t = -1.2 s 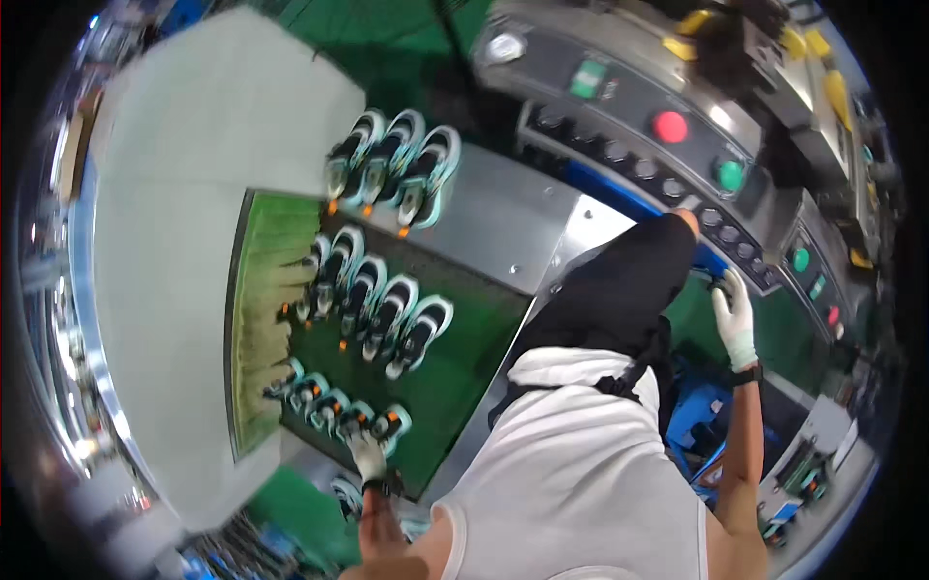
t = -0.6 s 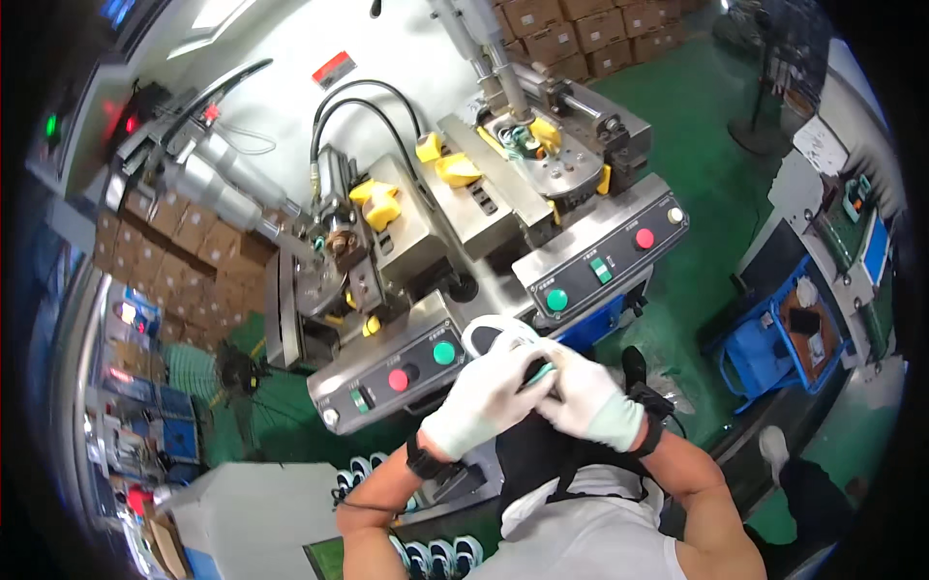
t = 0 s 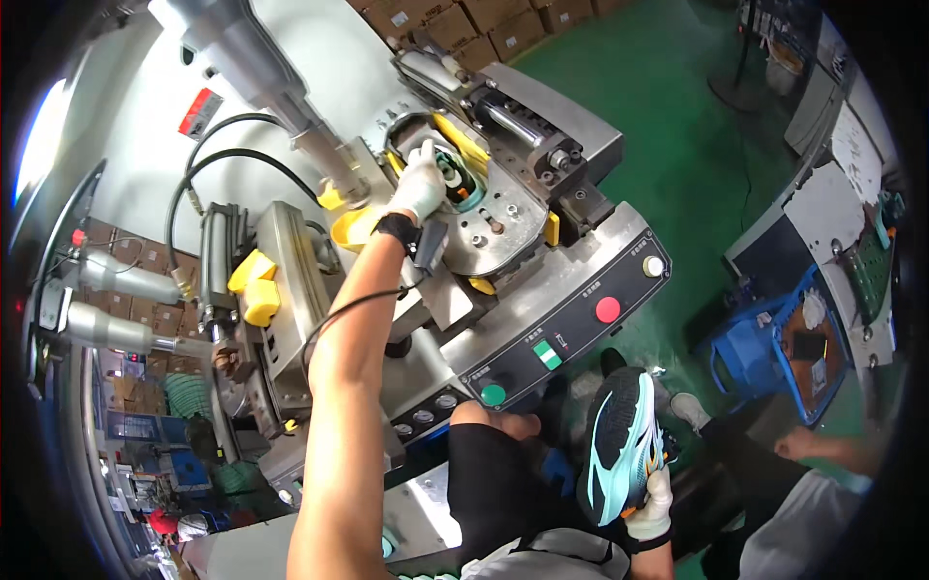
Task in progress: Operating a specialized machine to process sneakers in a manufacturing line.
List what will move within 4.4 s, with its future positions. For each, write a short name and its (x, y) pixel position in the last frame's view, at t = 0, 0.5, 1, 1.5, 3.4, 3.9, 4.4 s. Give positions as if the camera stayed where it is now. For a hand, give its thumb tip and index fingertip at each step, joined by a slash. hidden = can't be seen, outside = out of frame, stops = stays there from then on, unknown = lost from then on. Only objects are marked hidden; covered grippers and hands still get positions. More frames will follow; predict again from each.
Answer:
black and mint sneaker: (621, 445) (596, 447) (425, 314) (440, 170) hidden hidden (361, 146)
black and mint sneaker: (453, 175) (447, 167) (331, 494) (416, 515) hidden hidden hidden
black and mint sneaker: outside outside outside outside outside outside (365, 549)
left hand: (433, 169)/(431, 144) (426, 141)/(420, 130) (378, 464)/(393, 444) (441, 529)/(445, 516) (375, 542)/(375, 533) outside (342, 562)/(319, 524)
right hand: (657, 476)/(639, 433) (636, 480)/(634, 436) (561, 285)/(568, 257) (453, 145)/(470, 127) unknown

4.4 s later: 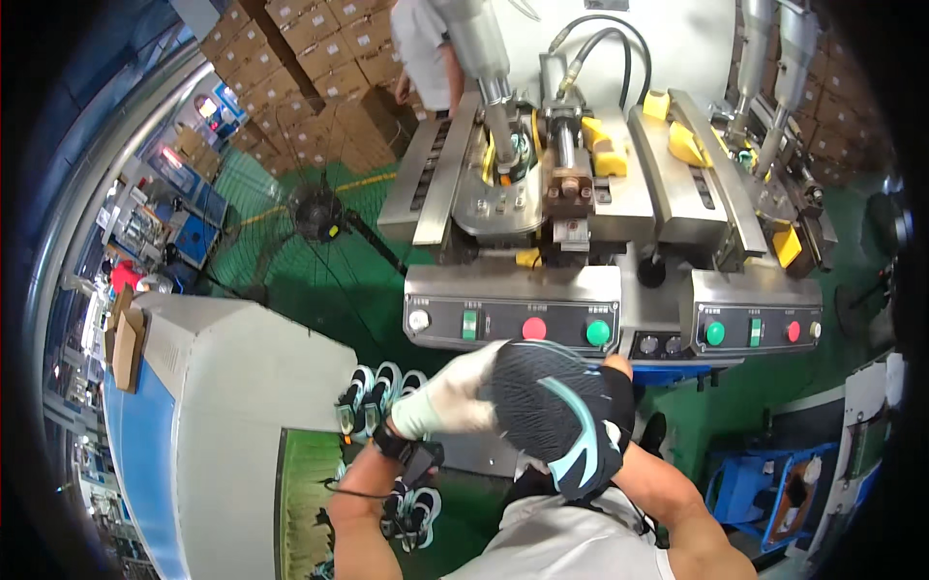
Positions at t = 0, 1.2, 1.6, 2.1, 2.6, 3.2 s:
black and mint sneaker: (509, 154) (494, 192) (431, 353) (473, 441) (463, 434) (782, 449)
black and mint sneaker: (559, 413) (640, 346) (521, 187) (543, 184) (520, 185) (520, 185)
left hand: (517, 419)/(531, 361) (475, 194)/(471, 199) (410, 373)/(403, 341) (476, 470)/(458, 444) (458, 461)/(452, 440) (728, 495)/(757, 456)
right hand: (524, 453)/(516, 399) (664, 375)/(664, 345) (534, 171)/(531, 177) (529, 169)/(538, 166) (565, 373)/(576, 334) (730, 478)/(774, 478)

